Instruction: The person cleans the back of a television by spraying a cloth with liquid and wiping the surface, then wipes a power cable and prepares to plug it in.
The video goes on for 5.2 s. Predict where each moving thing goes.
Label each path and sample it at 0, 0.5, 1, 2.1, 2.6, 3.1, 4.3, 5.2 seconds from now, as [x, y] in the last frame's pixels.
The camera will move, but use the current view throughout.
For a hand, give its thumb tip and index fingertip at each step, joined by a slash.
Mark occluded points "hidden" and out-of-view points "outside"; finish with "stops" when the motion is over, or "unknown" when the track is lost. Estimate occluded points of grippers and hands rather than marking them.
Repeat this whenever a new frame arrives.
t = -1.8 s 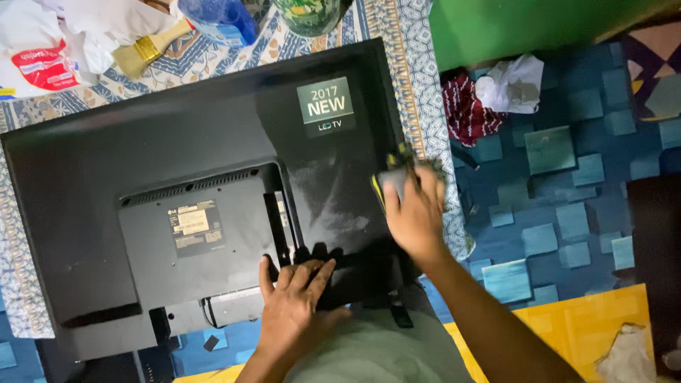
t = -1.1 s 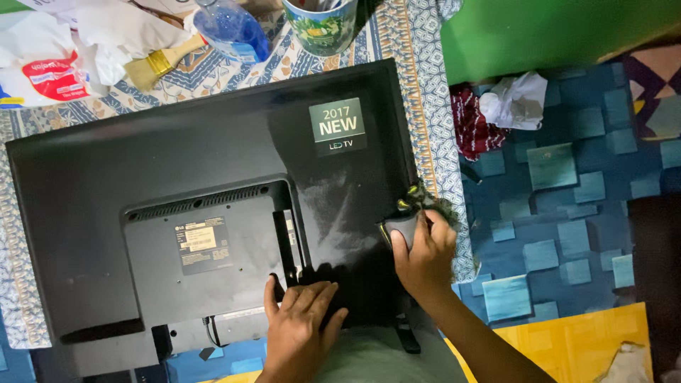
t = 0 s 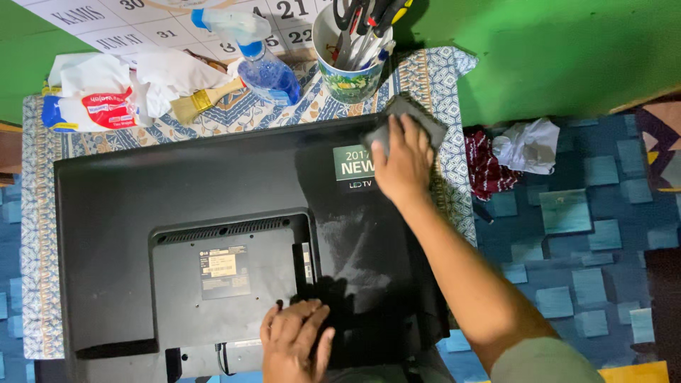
gray cloth with yellow trim: [406, 126] [345, 182] [331, 317] [330, 342] [353, 343] [393, 338] [414, 311] [431, 313]
left hand: [331, 331]/[324, 309] [287, 339]/[278, 314] [279, 343]/[279, 317] [272, 344]/[287, 314] [301, 354]/[311, 327] [304, 366]/[313, 325] [314, 374]/[315, 319] [324, 370]/[332, 318]
right hand: [376, 144]/[394, 119] [325, 218]/[323, 188] [340, 336]/[333, 323] [319, 377]/[311, 354] [332, 355]/[347, 340] [385, 370]/[389, 347] [406, 349]/[408, 323] [409, 339]/[422, 320]

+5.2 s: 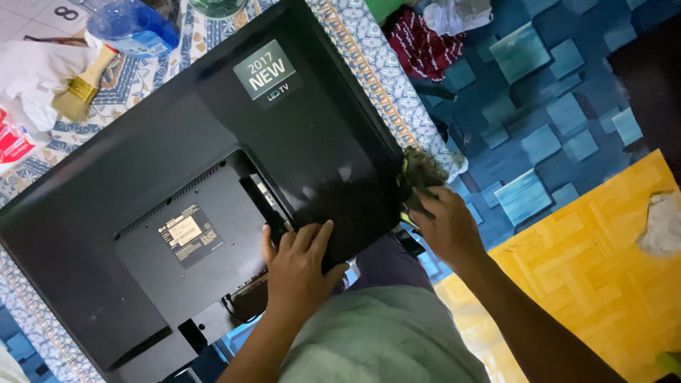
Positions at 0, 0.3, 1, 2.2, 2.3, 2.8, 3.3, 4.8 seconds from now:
gray cloth with yellow trim: [419, 179] [400, 149] [330, 138] [310, 220] [308, 227] [303, 230] [301, 229] [280, 194]
blue spray bottle: [133, 27] [133, 27] [133, 27] [88, 37] [112, 22] [377, 167] [385, 180] [118, 33]
left hand: [344, 268]/[328, 222] [342, 269]/[327, 224] [313, 256]/[293, 227] [285, 253]/[285, 237] [285, 260]/[285, 245] [289, 273]/[284, 257] [286, 268]/[279, 254] [254, 259]/[237, 237]
right hand: [411, 211]/[414, 190] [394, 173]/[401, 165] [329, 178]/[310, 156] [44, 40]/[32, 1] [64, 20]/outside [318, 168]/[322, 157] [336, 183]/[343, 172] [110, 52]/[99, 17]

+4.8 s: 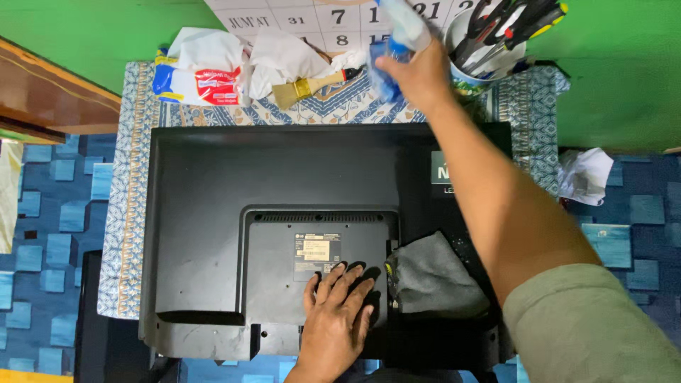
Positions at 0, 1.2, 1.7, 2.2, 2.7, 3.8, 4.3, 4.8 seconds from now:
gray cloth with yellow trim: [434, 279] [417, 263] [431, 231] [397, 250] [394, 285] [413, 330] [428, 330] [499, 299]
blue spray bottle: [394, 55] [384, 102] stops
left hand: [368, 309]/[369, 280] [370, 305]/[369, 276] [369, 303]/[366, 274] [365, 300]/[361, 269] [358, 299]/[360, 270] [354, 297]/[356, 268] [352, 298]/[354, 267] [347, 299]/[354, 270]
right hand: [381, 66]/[396, 39] [405, 303]/[402, 274] [410, 269]/[410, 244] [390, 266]/[394, 258] [397, 298]/[396, 285] [393, 364]/[384, 354] [419, 374]/[398, 356] [479, 321]/[481, 301]

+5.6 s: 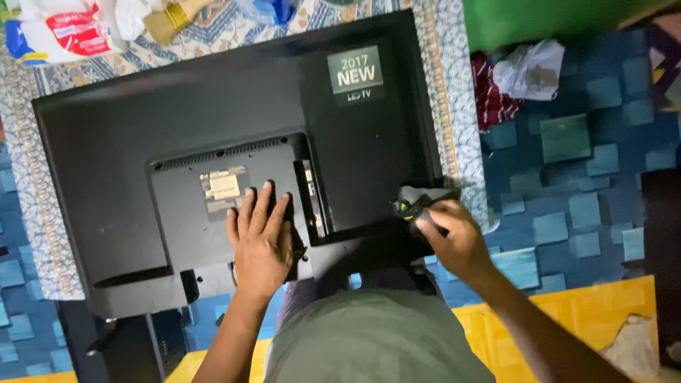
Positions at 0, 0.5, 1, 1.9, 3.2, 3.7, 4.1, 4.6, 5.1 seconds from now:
gray cloth with yellow trim: [424, 202] [408, 112] [292, 169] [288, 159] [212, 150] [329, 121] [330, 131] [341, 174] [290, 196]
left hand: [287, 224]/[285, 197] [283, 228]/[270, 202] [238, 233]/[219, 209] [193, 235]/[182, 216] [170, 238]/[175, 215] [167, 240]/[174, 217] [165, 241]/[172, 220] [166, 243]/[169, 223] [161, 246]/[170, 227]
right hand: [421, 217]/[424, 215] [387, 140]/[390, 131] [297, 195]/[293, 182] [258, 194]/[253, 153] [193, 176]/[197, 156] [304, 129]/[319, 121] [310, 155]/[322, 127] [315, 192]/[335, 156] [270, 232]/[253, 201]

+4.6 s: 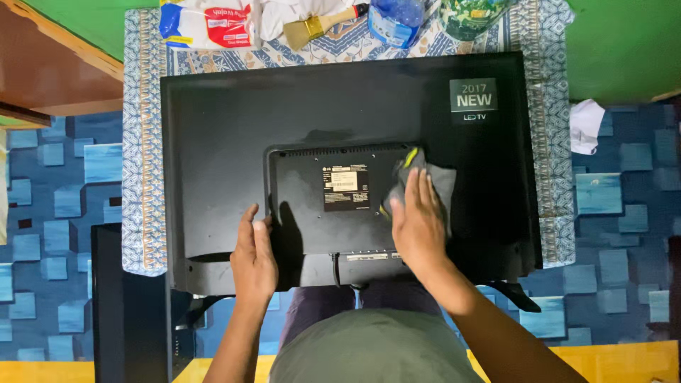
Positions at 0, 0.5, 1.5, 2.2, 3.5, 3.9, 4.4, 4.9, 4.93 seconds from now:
gray cloth with yellow trim: [424, 187] [376, 200] [312, 219] [301, 160] [315, 142] [337, 147] [347, 225] [403, 217] [398, 216]
left hand: [258, 224]/[254, 207] [251, 226]/[253, 212] [252, 236]/[252, 217] [252, 236]/[247, 212] [250, 241]/[245, 216] [249, 243]/[245, 218] [279, 254]/[277, 239] [291, 271]/[285, 239] [292, 273]/[285, 239]
right hand: [395, 201]/[420, 170] [349, 231]/[341, 198] [290, 258]/[280, 236] [274, 202]/[280, 191] [278, 154]/[284, 145] [300, 165]/[307, 142] [322, 258]/[307, 231] [373, 232]/[373, 207] [368, 230]/[369, 206]

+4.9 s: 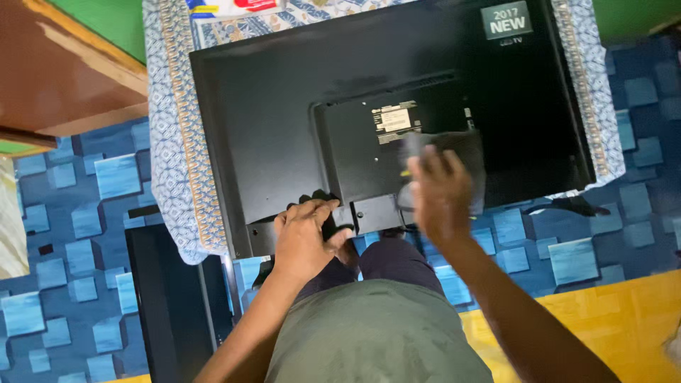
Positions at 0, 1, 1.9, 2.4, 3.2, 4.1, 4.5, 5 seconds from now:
gray cloth with yellow trim: [445, 166] [387, 209] [378, 210] [392, 219] [404, 207] [426, 210] [430, 210] [433, 207]
left hand: [346, 236]/[334, 204] [340, 246]/[333, 199] [337, 246]/[331, 199] [337, 246]/[330, 200] [337, 248]/[331, 202] [345, 247]/[329, 202] [349, 246]/[330, 202] [352, 247]/[331, 203]
right hand: [414, 186]/[413, 160] [366, 227]/[361, 210] [364, 230]/[350, 213] [386, 236]/[384, 218] [400, 210]/[414, 198] [439, 198]/[450, 200] [434, 206]/[447, 191] [430, 206]/[442, 192]

